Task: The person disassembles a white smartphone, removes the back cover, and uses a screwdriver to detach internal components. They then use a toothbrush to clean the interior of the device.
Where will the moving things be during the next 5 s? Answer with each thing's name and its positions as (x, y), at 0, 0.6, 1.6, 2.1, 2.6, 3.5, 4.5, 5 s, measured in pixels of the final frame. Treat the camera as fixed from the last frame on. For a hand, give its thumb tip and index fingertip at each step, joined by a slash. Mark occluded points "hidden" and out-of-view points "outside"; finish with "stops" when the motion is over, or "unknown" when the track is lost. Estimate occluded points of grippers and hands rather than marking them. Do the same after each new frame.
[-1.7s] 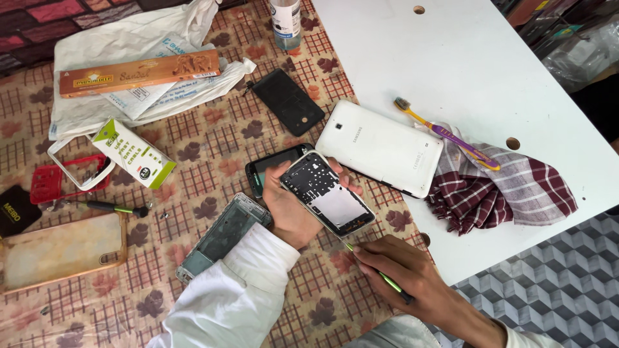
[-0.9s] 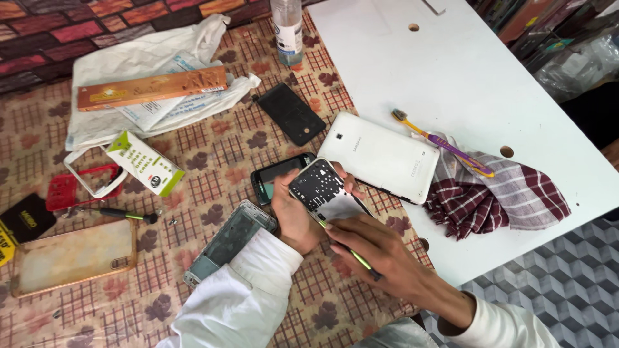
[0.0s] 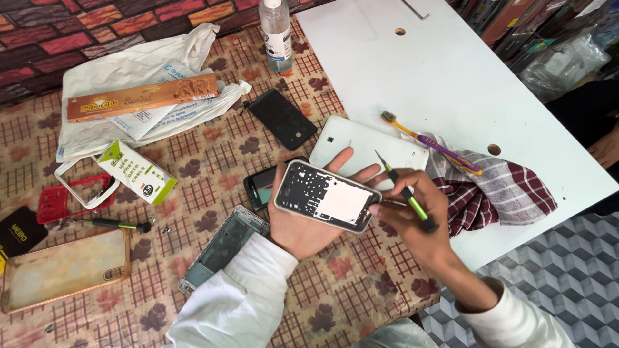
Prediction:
white smartphone without back cover: (326, 196) (333, 222) (332, 217) (336, 219) (337, 221) (373, 188) (376, 205) (345, 219)
black and green screwdriver: (408, 195) (391, 191) (402, 238) (404, 236) (392, 194) (443, 178) (437, 178) (422, 193)
left hand: (284, 159)/(351, 154) (334, 199)/(364, 178) (328, 193)/(364, 172) (332, 193)/(365, 172) (338, 179)/(368, 177) (322, 189)/(335, 176) (330, 163)/(368, 177) (329, 179)/(360, 164)
right hand: (375, 210)/(392, 191) (367, 198)/(371, 180) (387, 221)/(386, 209) (386, 217)/(385, 203) (363, 202)/(373, 188) (408, 172)/(427, 166) (403, 177)/(423, 171) (397, 187)/(403, 182)

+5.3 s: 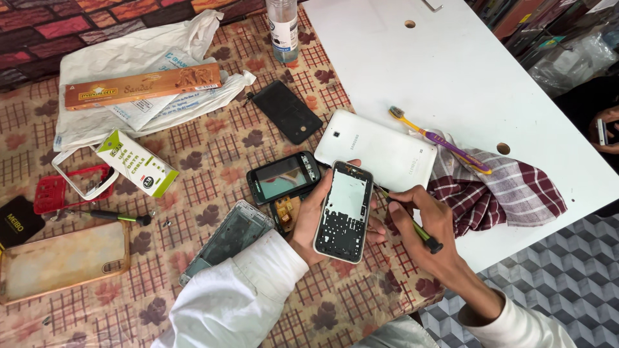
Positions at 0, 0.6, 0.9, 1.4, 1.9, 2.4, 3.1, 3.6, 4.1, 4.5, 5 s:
white smartphone without back cover: (343, 212) (344, 213) (341, 214) (343, 220) (348, 227) (348, 227) (348, 232) (351, 230) (350, 216) (343, 212) (346, 209)
black and green screwdriver: (413, 223) (405, 222) (400, 219) (407, 226) (397, 221) (404, 227) (397, 226) (386, 248) (364, 260) (362, 280) (359, 261)
left hand: (327, 169)/(368, 173) (332, 170)/(367, 165) (330, 168)/(368, 164) (334, 174)/(374, 172) (343, 181)/(384, 189) (342, 179)/(384, 186) (346, 181)/(386, 202) (339, 180)/(379, 185) (332, 174)/(369, 169) (314, 167)/(359, 159) (317, 165)/(362, 158)
right hand: (397, 204)/(397, 198) (388, 202)/(390, 196) (384, 205)/(386, 196) (390, 213)/(395, 205) (380, 212)/(384, 206) (387, 215)/(393, 210) (379, 215)/(382, 207) (364, 237)/(368, 227) (344, 264)/(343, 236) (353, 275)/(336, 250) (347, 250)/(335, 227)

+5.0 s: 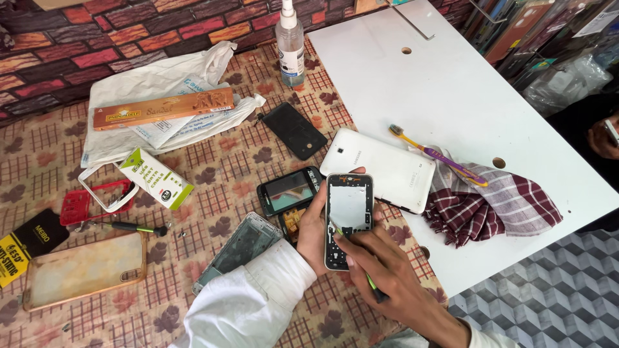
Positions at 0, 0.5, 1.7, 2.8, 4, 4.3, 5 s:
black and green screwdriver: (363, 271) (356, 305) (353, 305) (351, 239) (379, 240) (380, 258) (378, 247)
left hand: (322, 179)/(364, 172) (312, 179)/(350, 165) (313, 180)/(355, 169) (325, 186)/(361, 180) (322, 189)/(357, 179) (325, 189)/(360, 178) (327, 195)/(357, 188)
right hand: (350, 261)/(339, 238) (351, 297)/(334, 271) (343, 296)/(331, 268) (346, 234)/(338, 206) (376, 234)/(372, 204) (376, 254)/(372, 224) (371, 240)/(371, 211)

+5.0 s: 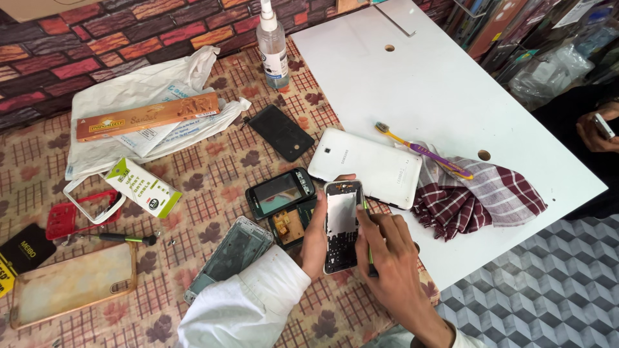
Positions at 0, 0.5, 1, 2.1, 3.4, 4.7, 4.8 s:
white smartphone without back cover: (341, 226) (340, 224) (339, 221) (336, 220) (341, 225) (331, 218) (334, 218)
black and green screwdriver: (368, 242) (369, 292) (365, 309) (365, 267) (362, 235) (395, 280) (374, 282)
left hand: (317, 193)/(347, 185) (315, 190)/(349, 179) (314, 189)/(345, 176) (305, 188)/(344, 171) (313, 190)/(345, 181) (294, 181)/(341, 170) (296, 184)/(339, 169)
right hand: (362, 236)/(360, 207) (365, 287)/(359, 256) (364, 308)/(359, 285) (358, 270)/(355, 237) (351, 232)/(355, 214) (377, 291)/(401, 288) (356, 283)/(385, 274)

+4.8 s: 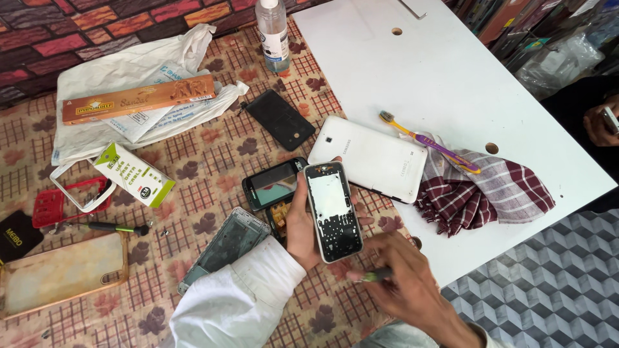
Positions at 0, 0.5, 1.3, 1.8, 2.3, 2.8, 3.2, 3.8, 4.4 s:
white smartphone without back cover: (333, 212) (336, 212) (338, 216) (344, 216) (344, 220) (348, 223) (354, 206) (348, 201) (349, 199)
black and green screwdriver: (372, 276) (338, 299) (355, 330) (356, 331) (372, 330) (357, 335) (382, 324) (414, 272) (407, 281)
left hand: (295, 175)/(339, 160) (302, 173)/(346, 161) (300, 176)/(345, 164) (305, 178)/(346, 168) (310, 179)/(358, 178) (313, 183)/(359, 180) (318, 181)/(333, 165) (351, 220)/(353, 206) (341, 219)/(347, 212)
right hand: (354, 278)/(384, 269) (330, 268)/(350, 258) (368, 289)/(376, 280) (355, 284)/(373, 281) (355, 276)/(382, 282) (362, 293)/(366, 283) (374, 261)/(386, 268) (364, 216)/(402, 232) (362, 217)/(398, 234)

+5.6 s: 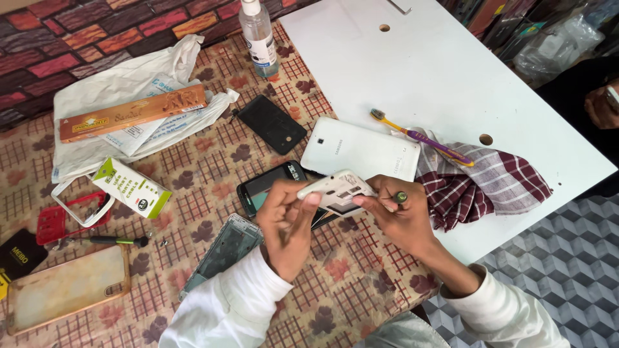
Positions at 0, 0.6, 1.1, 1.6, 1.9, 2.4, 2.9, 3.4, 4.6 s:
white smartphone without back cover: (337, 191) (350, 257) (351, 251) (358, 232) (346, 238) (334, 239) (326, 239) (332, 236) (323, 237)
black and green screwdriver: (400, 198) (393, 317) (387, 321) (434, 252) (356, 214) (341, 231) (328, 249) (313, 207) (306, 202)
left hand: (315, 195)/(313, 191) (317, 293)/(314, 296) (300, 271)/(298, 268) (312, 251)/(300, 223) (299, 234)/(291, 204) (284, 215)/(272, 190) (281, 216)/(269, 188) (312, 278)/(293, 215) (310, 280)/(287, 228)
right hand: (357, 198)/(396, 207) (371, 258)/(392, 261) (379, 267)/(394, 275) (379, 223)/(406, 233) (354, 226)/(352, 216) (344, 253)/(355, 229) (335, 269)/(351, 239) (342, 212)/(330, 200) (315, 202)/(317, 176)

